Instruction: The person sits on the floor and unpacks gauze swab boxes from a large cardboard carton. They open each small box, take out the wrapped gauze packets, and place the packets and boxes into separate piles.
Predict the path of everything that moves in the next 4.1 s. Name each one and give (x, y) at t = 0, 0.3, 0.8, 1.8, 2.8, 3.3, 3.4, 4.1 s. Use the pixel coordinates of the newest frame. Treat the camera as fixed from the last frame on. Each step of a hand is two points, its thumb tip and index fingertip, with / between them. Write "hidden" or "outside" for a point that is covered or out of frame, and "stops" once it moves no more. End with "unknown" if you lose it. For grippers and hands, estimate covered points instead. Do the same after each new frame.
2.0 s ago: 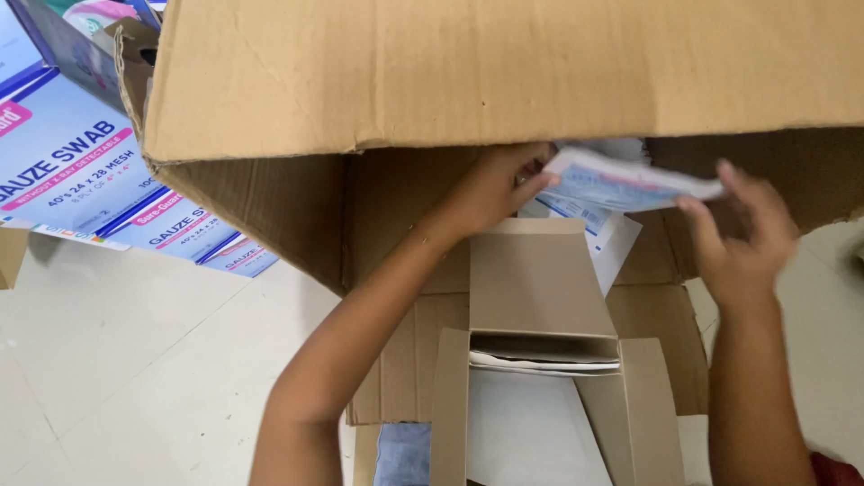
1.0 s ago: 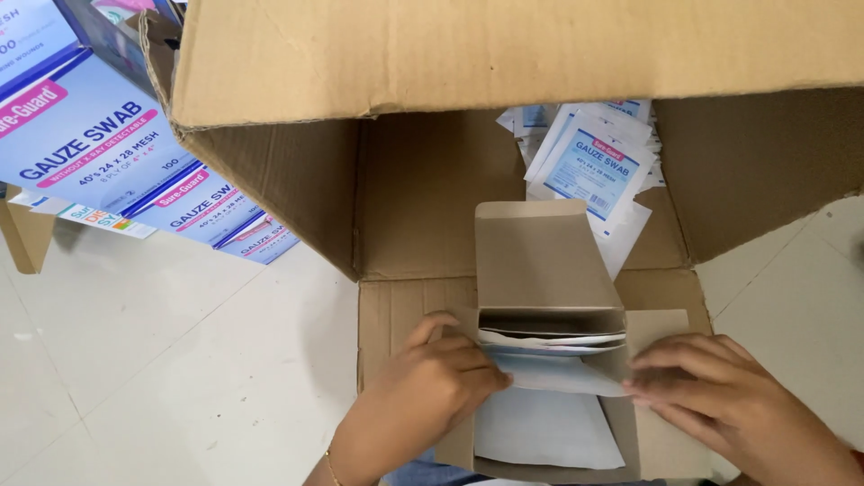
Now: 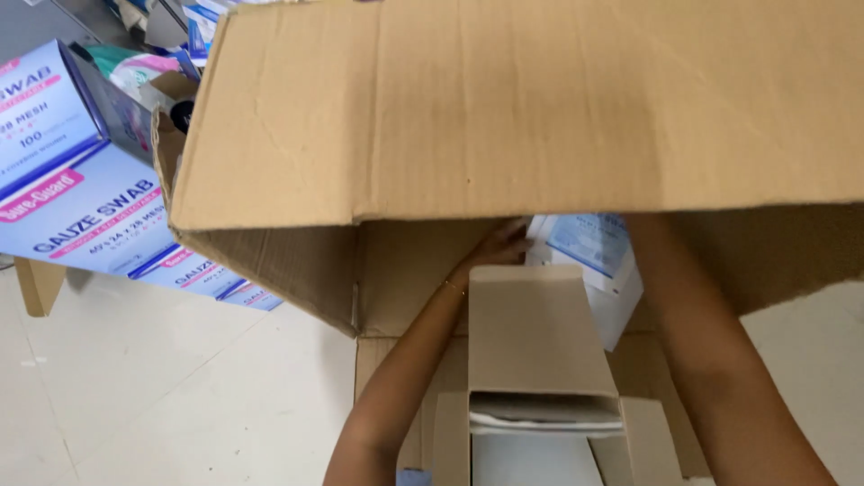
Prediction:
small open gauze swab box: (547, 418) (547, 418) (547, 418) (547, 418) (480, 325) (471, 325) stops
pile of wrapped gauze packets: (589, 257) (584, 281) (601, 307) (647, 320) (620, 330) stops
wrapped gauze packet: (592, 271) (592, 271) (592, 271) (592, 271) (666, 375) (541, 379) (447, 382) (469, 388)
left hand: (531, 242)/(532, 217) (523, 244)/(522, 226) (510, 257)/(511, 236) (431, 412)/(447, 311) (389, 362)/(384, 336) (412, 431)/(344, 328) (444, 418)/(388, 326) (480, 409)/(508, 375)
right hand: (582, 191)/(614, 137) (559, 176)/(587, 122) (548, 204)/(570, 157) (663, 271)/(670, 242) (753, 371)/(756, 357) unknown

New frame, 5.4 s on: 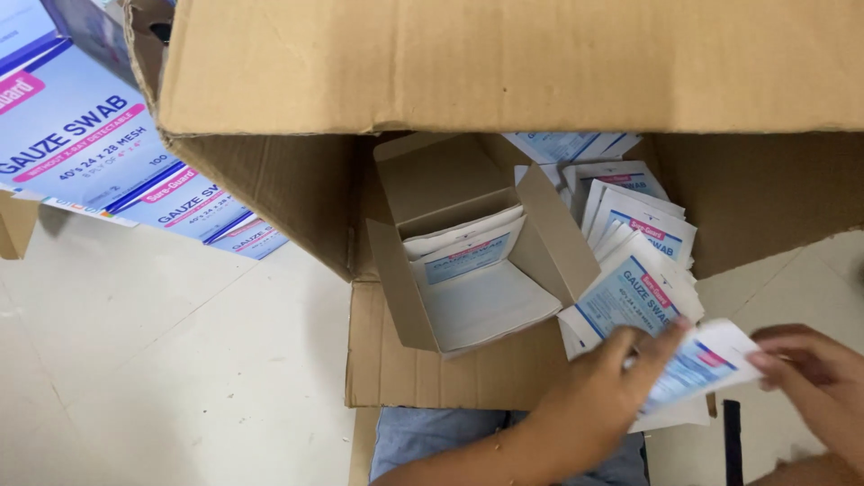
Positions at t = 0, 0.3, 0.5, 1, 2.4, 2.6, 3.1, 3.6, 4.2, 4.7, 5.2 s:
wrapped gauze packet: (695, 367) (723, 390) (585, 315) (509, 250) (489, 296) stops
wrapped gauze packet: (632, 300) (632, 300) (632, 300) (632, 300) (649, 323) (650, 324) (703, 352) (612, 274) (484, 192) (453, 200) (454, 204)
left hand: (635, 383)/(671, 316) outside/(695, 432) (535, 393)/(591, 333) (437, 280)/(464, 251) (617, 391)/(626, 308) (617, 394)/(628, 305) (647, 361)/(668, 309) (523, 311)/(536, 248) (413, 223)/(433, 182) (405, 212)/(425, 174) (411, 213)/(422, 193)

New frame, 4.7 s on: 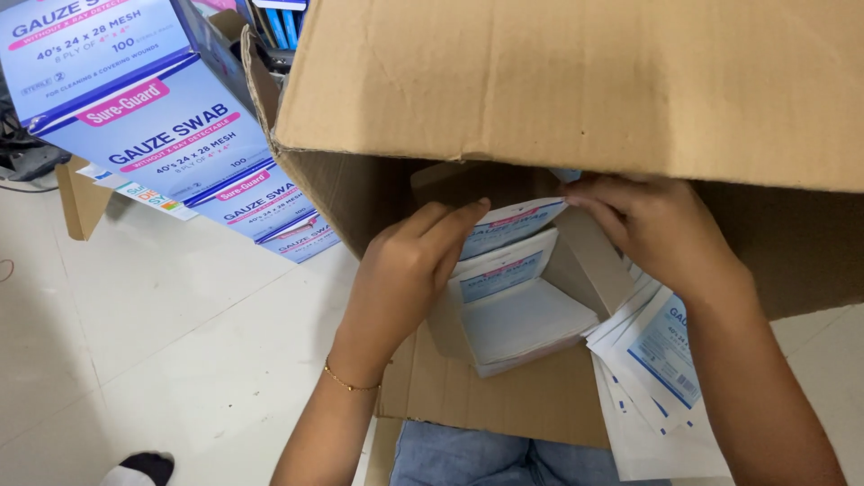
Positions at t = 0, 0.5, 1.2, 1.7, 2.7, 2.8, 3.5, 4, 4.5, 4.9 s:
wrapped gauze packet: (513, 225) (511, 228) (509, 244) (517, 244) (517, 244) (517, 244) (517, 244) (517, 244) hidden hidden
wrapped gauze packet: (661, 351) (661, 351) (661, 351) (698, 334) (759, 416) (791, 400) (534, 217) (511, 222) (520, 227) (500, 226)
wrapped gauze packet: hidden hidden hidden hidden (692, 378) (692, 378) (692, 378) (692, 378) (692, 378) (712, 358)
left hand: (460, 232)/(484, 199) (462, 233)/(474, 215) (462, 258)/(463, 256) (676, 399)/(696, 347) (708, 399)/(765, 339) (697, 420)/(793, 366) (478, 225)/(494, 198) (462, 214)/(481, 201) (478, 241)/(487, 236) (688, 401)/(689, 348)
right hand: (581, 206)/(575, 190) (567, 200)/(560, 184) (562, 227)/(542, 210) (705, 317)/(727, 283) (831, 414)/(828, 404) (857, 394)/(848, 377) (606, 211)/(595, 191) (559, 201)/(557, 188) (565, 223)/(559, 210) (739, 361)/(769, 334)

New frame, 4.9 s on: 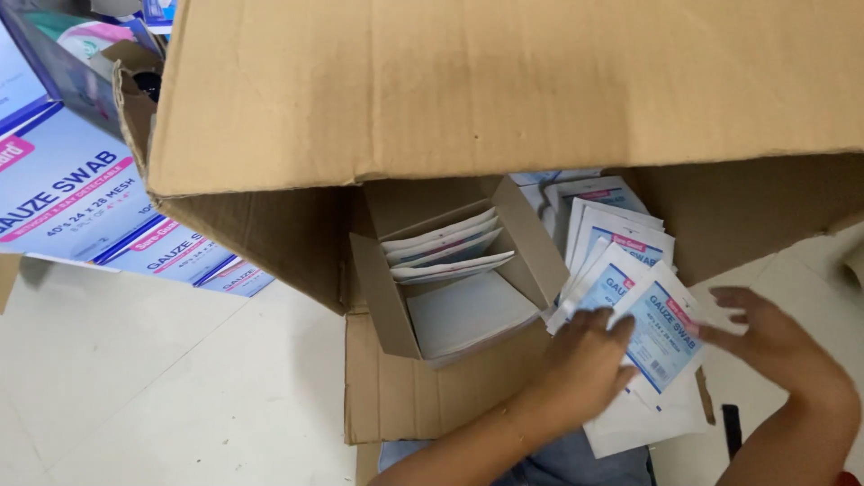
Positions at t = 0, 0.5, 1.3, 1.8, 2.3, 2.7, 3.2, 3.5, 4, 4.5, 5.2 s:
wrapped gauze packet: (471, 313) (471, 313) (471, 313) (471, 313) (471, 313) (471, 313) (471, 313) (471, 313) (454, 313) (488, 294) (484, 300)
wrapped gauze packet: (659, 331) (688, 340) (477, 223) (451, 203) (446, 206) (442, 224) hidden hidden hidden hidden hidden
left hand: (636, 379)/(632, 326) (641, 349)/(647, 287) (412, 252)/(422, 234) (398, 221)/(390, 226) (396, 216)/(378, 173) (397, 230)/(410, 221) (435, 261)/(435, 250) (431, 243)/(433, 245) (439, 241)/(443, 232) (464, 318)/(462, 300) (448, 335)/(452, 322)
right hand: (686, 329)/(710, 298) (734, 355)/(739, 349) (558, 210)/(540, 194) (534, 188)/(524, 175) (532, 181)/(526, 166) (472, 205)/(462, 189) (477, 277)/(465, 235) (505, 340)/(469, 287) (500, 314)/(493, 306) (487, 228)/(459, 214) (524, 314)/(499, 282)

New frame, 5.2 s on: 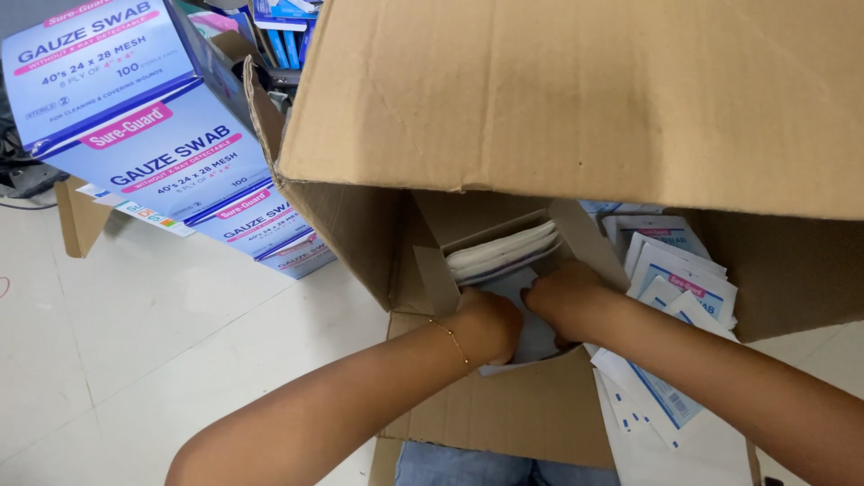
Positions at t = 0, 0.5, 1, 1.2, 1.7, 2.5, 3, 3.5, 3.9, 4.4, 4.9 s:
wrapped gauze packet: (533, 324) (533, 313) (530, 298) (529, 298) (517, 287) (543, 280) (543, 280) hidden hidden hidden hidden
wrapped gauze packet: (670, 381) (670, 381) (670, 381) (670, 381) (670, 381) (679, 359) (688, 371) (707, 320) (542, 270) (519, 282) (512, 280)
wrapped gauze packet: hidden hidden hidden hidden hidden hidden hidden (681, 371) (681, 371) (681, 371) (672, 344)
left hand: (486, 351)/(490, 339) (502, 337)/(515, 285) (509, 356)/(500, 334) (515, 322)/(527, 284) (487, 256)/(503, 245) (506, 266)/(525, 240) (650, 355)/(704, 315) (607, 325)/(684, 276) (470, 263)/(511, 239) (480, 251)/(480, 255) (682, 419)/(700, 363)
right hand: (567, 343)/(544, 307) (529, 362)/(544, 356) (533, 348)/(530, 345) (546, 308)/(545, 306) (547, 262)/(539, 246) (703, 366)/(724, 308) (740, 395)/(744, 381) (852, 325)/(827, 287) (602, 253)/(594, 236) (563, 251)/(549, 246) (707, 336)/(720, 316)

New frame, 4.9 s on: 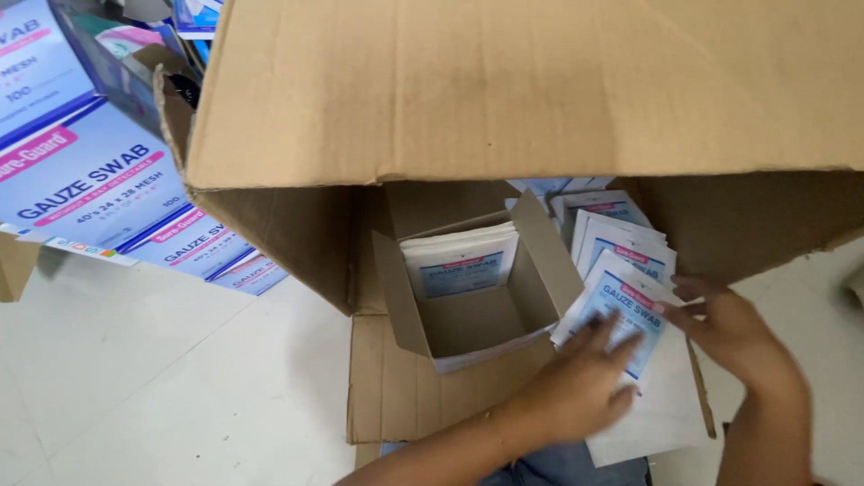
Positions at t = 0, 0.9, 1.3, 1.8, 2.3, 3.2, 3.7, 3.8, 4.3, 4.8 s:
wrapped gauze packet: (618, 317) (677, 364) (543, 291) (468, 263) (464, 265) (464, 272) (467, 270) (470, 272) (461, 276) (461, 276)
left hand: (633, 388)/(646, 333) (626, 404)/(666, 348) (436, 352)/(489, 290) (413, 264)/(425, 256) (411, 250)/(417, 248) (421, 243)/(430, 231) (431, 229)/(439, 220) (429, 237)/(439, 225) (650, 366)/(621, 294) (633, 346)/(588, 282)
right hand: (657, 308)/(669, 288) (737, 345)/(727, 337) (630, 256)/(621, 240) (535, 235)/(532, 224) (512, 248)/(490, 209) (507, 237)/(501, 231) (505, 240)/(494, 217) (502, 248)/(492, 216) (666, 293)/(665, 293) (669, 306)/(685, 291)

